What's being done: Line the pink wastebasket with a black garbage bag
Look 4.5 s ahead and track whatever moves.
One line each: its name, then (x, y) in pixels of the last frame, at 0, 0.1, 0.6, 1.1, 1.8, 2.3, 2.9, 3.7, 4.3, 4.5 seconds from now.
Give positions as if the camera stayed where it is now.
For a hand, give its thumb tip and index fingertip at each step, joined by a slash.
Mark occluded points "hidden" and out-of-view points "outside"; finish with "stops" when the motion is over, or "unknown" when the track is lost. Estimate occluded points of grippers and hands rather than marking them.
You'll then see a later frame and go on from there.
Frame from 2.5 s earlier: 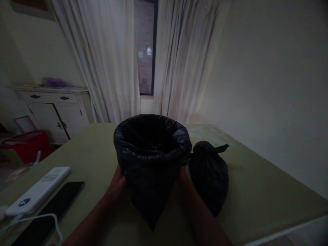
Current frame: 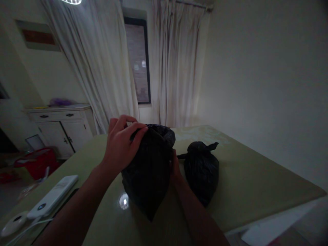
open black garbage bag: (149, 167) (149, 164) (149, 157) (150, 144) (144, 136) (114, 128) (74, 116) (84, 159) stops
black garbage bag with trash: (201, 172) (201, 172) (201, 172) (201, 172) (201, 172) (201, 172) (201, 172) (201, 172) (201, 173) (209, 172)
left hand: (146, 128)/(146, 128) (145, 120)/(146, 120) (148, 114)/(147, 118) (151, 121)/(152, 111) (148, 133)/(136, 111) unknown

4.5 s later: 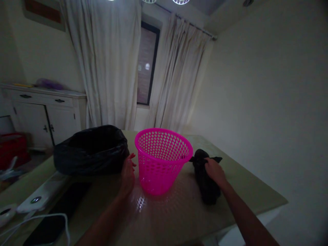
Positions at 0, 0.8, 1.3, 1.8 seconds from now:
black garbage bag with trash: (207, 177) (190, 123) (167, 149) (171, 163)
left hand: (129, 158)/(135, 154) (131, 161)/(139, 161) (144, 143)/(144, 134) (171, 138)/(170, 137)
right hand: (208, 163)/(203, 160) (208, 113)/(208, 114) (189, 143)/(184, 140) (185, 157)/(187, 159)

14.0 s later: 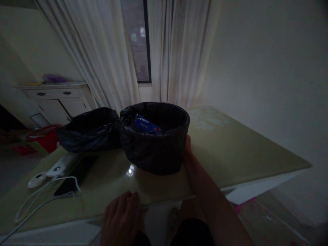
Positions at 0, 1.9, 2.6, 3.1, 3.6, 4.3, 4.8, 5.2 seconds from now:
black garbage bag with trash: (155, 139) (153, 132) (149, 112) (138, 112) (146, 117) (150, 118) (155, 114) (144, 107)
left hand: (133, 209)/(138, 199) (132, 142)/(132, 136) (136, 117)/(138, 115) (137, 111)/(137, 114) (129, 109)/(127, 102) (147, 131)/(147, 108) (144, 126)/(140, 99) (143, 126)/(142, 97)
right hand: (179, 134)/(179, 137) (177, 132)/(174, 132) unknown

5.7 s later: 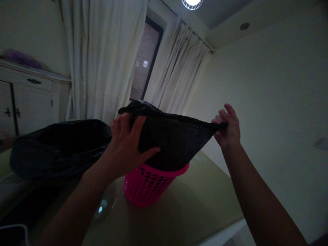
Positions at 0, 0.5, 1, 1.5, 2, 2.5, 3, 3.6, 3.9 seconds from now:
black garbage bag with trash: (167, 139) (162, 136) (162, 142) (157, 147) (152, 149) (159, 147) (154, 149) (153, 151) (153, 153)
left hand: (157, 146)/(146, 115) (133, 124)/(123, 97) (136, 119)/(140, 115) (130, 123)/(131, 102) (136, 116)/(136, 118) (136, 125)/(140, 117) (162, 140)/(152, 120) (148, 142)/(154, 125) (149, 142)/(162, 128)
right hand: (217, 111)/(224, 106) (215, 118)/(224, 113) (214, 118)/(221, 116) (144, 143)/(144, 142) (175, 147)/(171, 140) (205, 138)/(193, 114) (150, 137)/(150, 134) (150, 133)/(149, 134) (149, 140)/(149, 145)

